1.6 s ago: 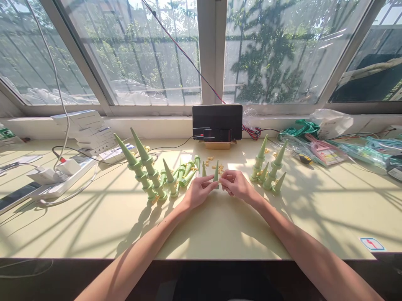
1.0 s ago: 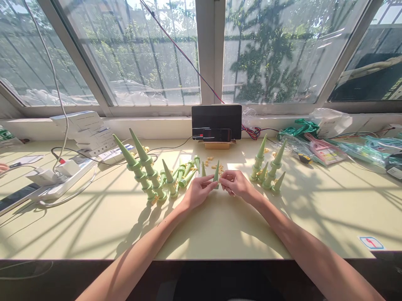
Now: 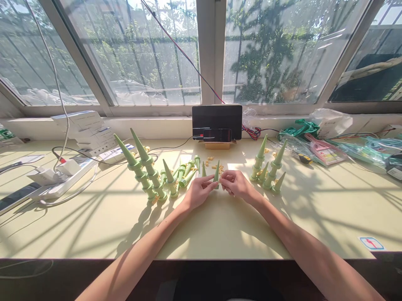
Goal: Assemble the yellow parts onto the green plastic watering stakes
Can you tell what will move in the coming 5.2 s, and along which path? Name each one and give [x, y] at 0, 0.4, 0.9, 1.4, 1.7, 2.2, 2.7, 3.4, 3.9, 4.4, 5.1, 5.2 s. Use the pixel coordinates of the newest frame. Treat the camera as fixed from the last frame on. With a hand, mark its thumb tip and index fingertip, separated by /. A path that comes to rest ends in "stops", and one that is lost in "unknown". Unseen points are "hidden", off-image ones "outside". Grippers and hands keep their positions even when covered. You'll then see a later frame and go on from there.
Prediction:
left hand: [218, 183]/[215, 174] [218, 183]/[215, 174] [219, 183]/[216, 174] [219, 184]/[217, 174] [218, 184]/[217, 174] [219, 183]/[217, 175] [219, 184]/[218, 174] [218, 181]/[216, 174] [217, 178]/[219, 172] [217, 179]/[220, 175] [217, 179]/[219, 184] [217, 179]/[219, 184]

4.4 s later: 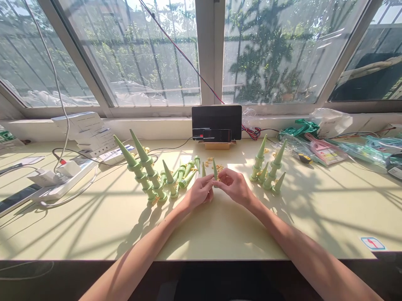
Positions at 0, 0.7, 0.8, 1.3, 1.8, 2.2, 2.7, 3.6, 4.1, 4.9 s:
green plastic cone stake: [215, 172] [216, 173] [216, 173] [217, 173] [217, 178] [214, 186] stops
small yellow plastic valve: [218, 176] [218, 177] [218, 177] [218, 177] [221, 179] [223, 187] stops
left hand: [217, 179]/[220, 175] [217, 179]/[219, 185] [217, 179]/[219, 185] [216, 179]/[219, 183] [217, 178]/[218, 182] [214, 177]/[214, 182] [213, 177]/[214, 183] [218, 182]/[208, 194] [223, 192]/[216, 202] [222, 197]/[224, 206]
right hand: [213, 182]/[220, 181] [212, 183]/[220, 183] [212, 183]/[220, 183] [212, 181]/[220, 182] [220, 175]/[221, 176] [222, 181]/[222, 187] unknown

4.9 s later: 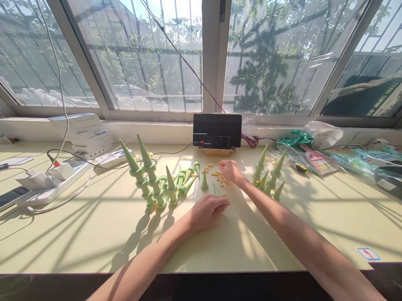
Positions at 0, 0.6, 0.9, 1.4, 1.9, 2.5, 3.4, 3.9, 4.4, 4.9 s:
small yellow plastic valve: hidden [216, 172] [216, 172] [219, 171] [222, 178] [217, 183] [217, 183] [222, 180] [225, 177] [226, 177]
left hand: [223, 205]/[225, 214] [225, 208]/[231, 210] [225, 208]/[230, 211] [223, 206]/[227, 212] [219, 196]/[223, 197] [219, 191]/[219, 193] [216, 186]/[217, 191] [215, 186]/[215, 191] [215, 186]/[215, 191] [218, 188]/[217, 192]
right hand: [221, 167]/[218, 167] [217, 172]/[217, 173] [218, 172]/[218, 173] [219, 169]/[219, 171] [224, 179]/[221, 178] [218, 183]/[221, 187] [218, 183]/[217, 185] [222, 179]/[222, 186] [227, 174]/[226, 184] [226, 175]/[225, 184]

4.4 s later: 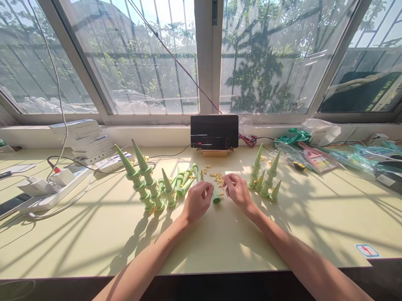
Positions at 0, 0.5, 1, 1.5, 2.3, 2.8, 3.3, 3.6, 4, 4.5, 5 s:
left hand: [212, 187]/[213, 192] [216, 189]/[215, 194] [217, 190]/[216, 194] [217, 190]/[216, 194] [218, 192]/[217, 194] [219, 194]/[217, 194] [219, 194]/[218, 191] [220, 196]/[217, 188] [221, 196]/[217, 186] [220, 196]/[217, 185] [219, 196]/[215, 182]

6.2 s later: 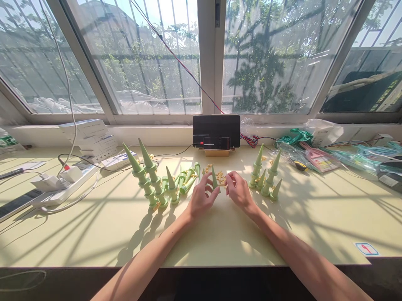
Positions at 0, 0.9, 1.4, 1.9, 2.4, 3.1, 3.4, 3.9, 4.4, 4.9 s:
right hand: [226, 175]/[226, 182] [223, 177]/[222, 181] [225, 176]/[224, 180] [223, 177]/[223, 181] [221, 180]/[220, 180] stops

